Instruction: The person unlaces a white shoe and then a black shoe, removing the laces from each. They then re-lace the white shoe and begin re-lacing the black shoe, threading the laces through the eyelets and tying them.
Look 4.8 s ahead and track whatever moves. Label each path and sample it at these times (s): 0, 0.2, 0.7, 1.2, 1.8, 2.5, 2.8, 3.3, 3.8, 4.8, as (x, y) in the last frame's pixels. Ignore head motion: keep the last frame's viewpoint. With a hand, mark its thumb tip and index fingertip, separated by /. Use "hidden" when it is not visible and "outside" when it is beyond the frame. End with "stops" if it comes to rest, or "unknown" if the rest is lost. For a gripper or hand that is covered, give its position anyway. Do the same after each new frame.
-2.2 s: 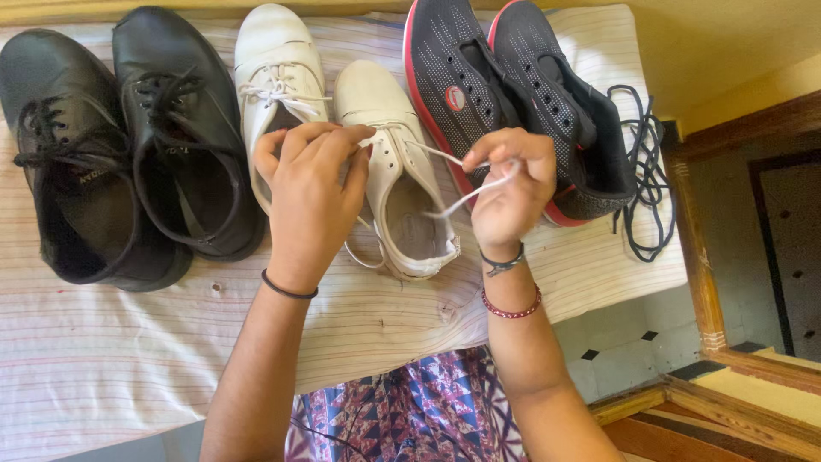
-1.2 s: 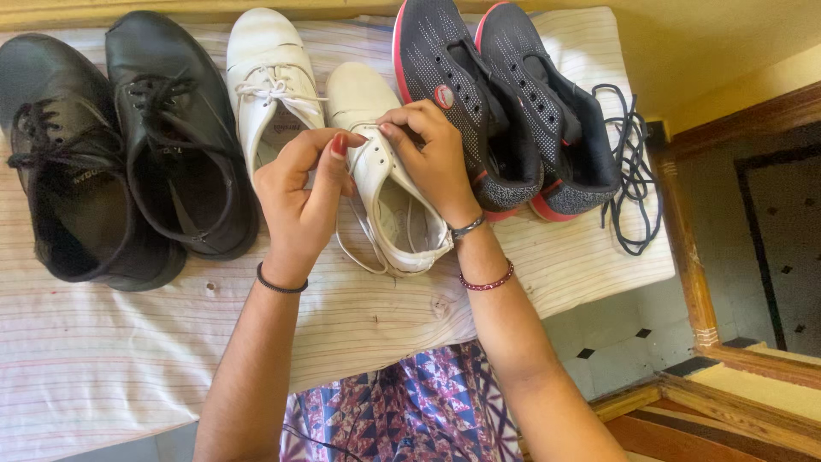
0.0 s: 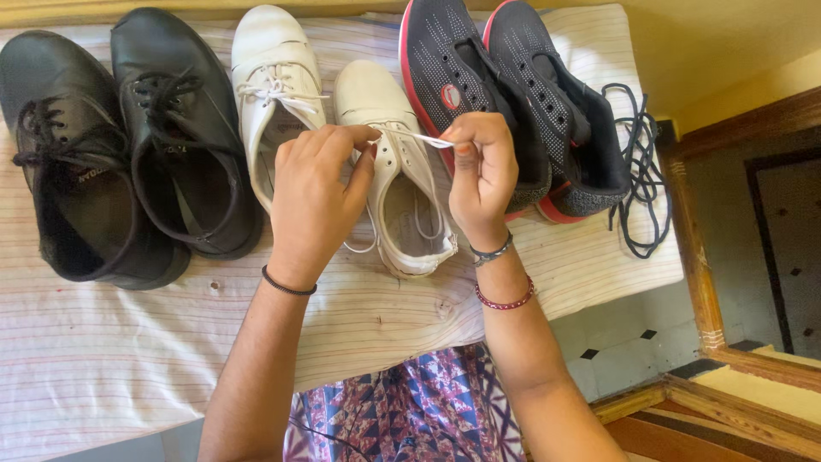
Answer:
white shoelace: (427, 140) (434, 150) (426, 206) (407, 234) (396, 144) (414, 183) (461, 173) (493, 186) (524, 208) (452, 181)
left hand: (372, 153)/(373, 137) (396, 166)/(384, 126) (407, 190)/(416, 135) (405, 189)/(412, 167) (385, 170)/(392, 156) (444, 247)/(465, 224) (470, 250)/(498, 245) (389, 178)/(399, 153) (395, 166)/(394, 125) (366, 152)/(372, 149)
right hand: (460, 138)/(454, 134) (475, 157)/(473, 151) (449, 225)/(470, 233) (409, 296)/(440, 299) (432, 139)/(419, 123) (410, 179)/(396, 156) (454, 151)/(460, 147) (494, 162)/(500, 152) (549, 170)/(547, 147) (449, 169)/(456, 156)

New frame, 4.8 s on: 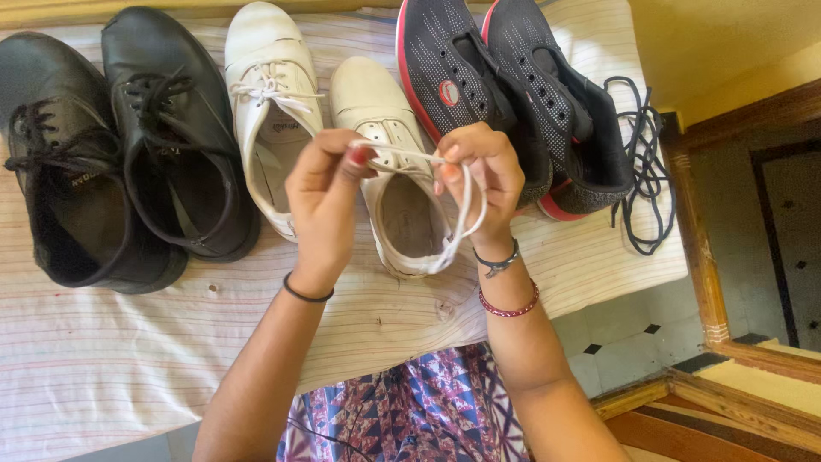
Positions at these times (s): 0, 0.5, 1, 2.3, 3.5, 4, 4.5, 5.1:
white canvas shoe: (275, 118) (275, 118) (275, 118) (275, 118) (305, 157) (307, 160) stops
white shoelace: (449, 180) (413, 146) (622, 145) (645, 136) stops
white shoelace: (267, 90) (267, 90) (267, 90) (267, 90) (267, 90) (267, 90) (316, 150) (318, 155)
left hand: (361, 150)/(366, 147) (332, 147)/(343, 137) (297, 121)/(294, 102) (278, 125)/(290, 115) (251, 95)/(257, 70) (333, 139)/(334, 123) (332, 161)/(327, 105) (307, 136)/(332, 110)
right hand: (445, 168)/(452, 153) (411, 182)/(413, 133) (626, 129)/(628, 131) (723, 158)/(717, 143) (374, 161)/(376, 128) (373, 160)/(378, 125) (361, 186)/(362, 158) (338, 206)/(346, 193)

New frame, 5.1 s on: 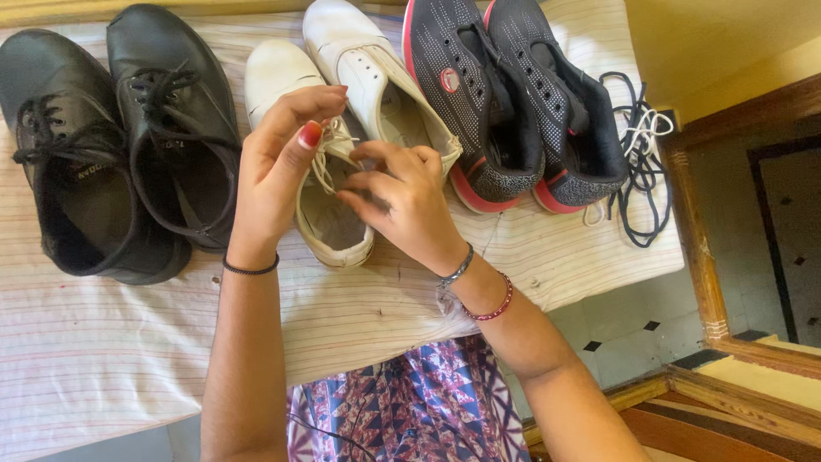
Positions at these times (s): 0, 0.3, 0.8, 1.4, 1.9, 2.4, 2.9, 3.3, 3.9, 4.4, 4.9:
white canvas shoe: (316, 154) (314, 154) (314, 157) (316, 156) (314, 155) (314, 155) (310, 154) (310, 155) (308, 155) (308, 155) (326, 183)
white shoelace: (327, 144) (324, 146) (345, 167) (417, 151) (381, 160) (324, 151) (312, 142) (312, 142) (301, 138) (311, 140) (332, 183)
left hand: (314, 127)/(337, 103) (299, 126)/(333, 104) (306, 125)/(341, 110) (312, 154)/(315, 103) (296, 120)/(297, 94) (255, 112)/(244, 93) (298, 157)/(290, 155) (309, 155)/(297, 159) (288, 153)/(276, 154) (298, 153)/(296, 152) (323, 188)/(317, 182)
right hand: (342, 199)/(350, 186) (342, 194)/(344, 184) (399, 195)/(402, 199) (621, 158)/(600, 142) (601, 158)/(581, 143) (583, 181)/(521, 152) (444, 165)/(423, 167) (438, 163)/(422, 170) (424, 165)/(414, 174) (346, 248)/(345, 205) (340, 311)/(381, 282)

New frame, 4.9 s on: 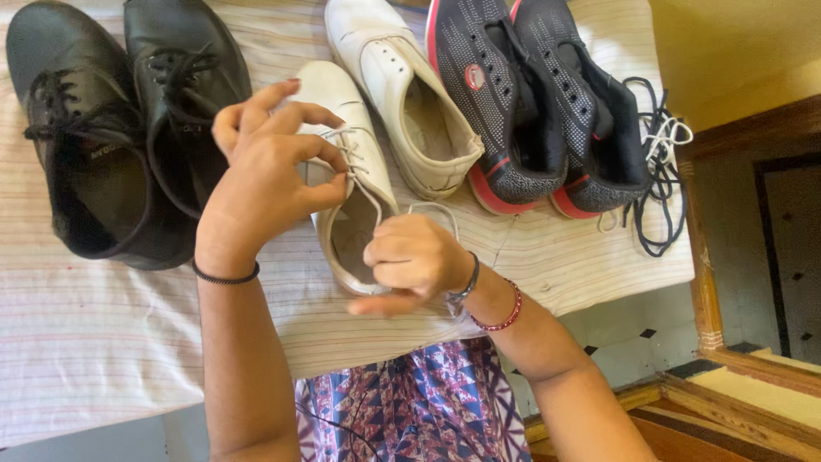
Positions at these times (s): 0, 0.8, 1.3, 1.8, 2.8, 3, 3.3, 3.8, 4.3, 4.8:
white shoelace: (355, 177) (346, 165) (346, 165) (371, 172) (355, 165) (342, 152) (258, 155) (280, 228) (344, 165) (361, 163)
left hand: (343, 182)/(337, 175) (341, 182)/(328, 170) (337, 175)/(325, 168) (333, 176)/(325, 168) (340, 154)/(328, 144) (311, 118)/(296, 119) (113, 111)/(143, 115) (69, 270)/(157, 285) (291, 169)/(311, 167) (369, 180)/(373, 134)
right hand: (355, 307)/(397, 280) (350, 177)/(355, 164) (357, 186)/(347, 169) (436, 168)/(428, 174) (555, 100)/(499, 138) (526, 108)/(484, 136) (375, 165)/(376, 150) (364, 170)/(370, 163) (361, 167)/(367, 162) (395, 139)/(392, 135)

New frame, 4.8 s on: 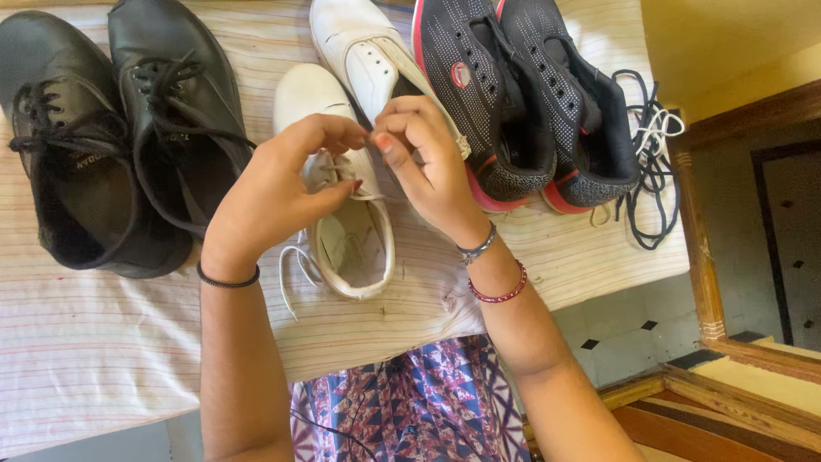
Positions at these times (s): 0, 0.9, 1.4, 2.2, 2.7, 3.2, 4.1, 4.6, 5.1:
white canvas shoe: (336, 182) (337, 183) (337, 183) (329, 181) (330, 182) (337, 187) (357, 193) stops
white shoelace: (346, 164) (358, 154) (332, 147) (279, 152) (297, 165) (334, 177) (396, 133) (363, 147) (402, 183)
left hand: (355, 182)/(358, 135) (360, 164)/(347, 119) (341, 132)/(313, 94) (163, 80)/(137, 68) (195, 101)/(187, 98) (251, 98)/(254, 91) (361, 150)/(349, 140) (353, 142)/(337, 130) (293, 109)/(290, 84)
right hand: (380, 139)/(378, 136) (377, 141)/(376, 134) (353, 172)/(349, 144) (348, 195)/(341, 172) (349, 187)/(341, 171) (381, 201)/(376, 186) (496, 116)/(479, 94) (378, 159)/(375, 152) (489, 151)/(454, 173)

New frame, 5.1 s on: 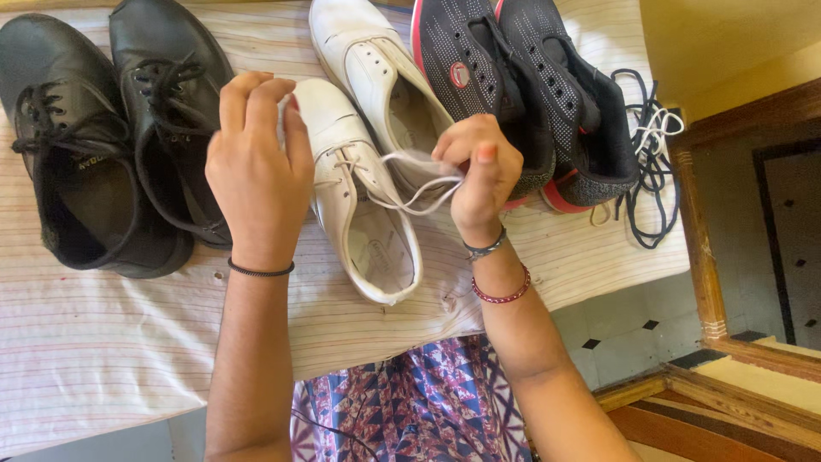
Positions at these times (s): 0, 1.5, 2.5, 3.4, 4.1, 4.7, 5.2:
white shoelace: (400, 182) (362, 156) (368, 144) (379, 135) (370, 140) (367, 140) (405, 162)
left hand: (292, 109)/(288, 85) (361, 156)/(354, 150) (366, 157)/(361, 145) (380, 169)/(367, 98) (377, 156)/(364, 86) (377, 162)/(353, 77) (337, 120)/(336, 108)
right hand: (486, 150)/(452, 172) (370, 151)/(375, 141) (370, 169)/(376, 149) (401, 141)/(401, 134) (371, 169)/(381, 144) (367, 174)/(374, 161) (447, 115)/(441, 114)

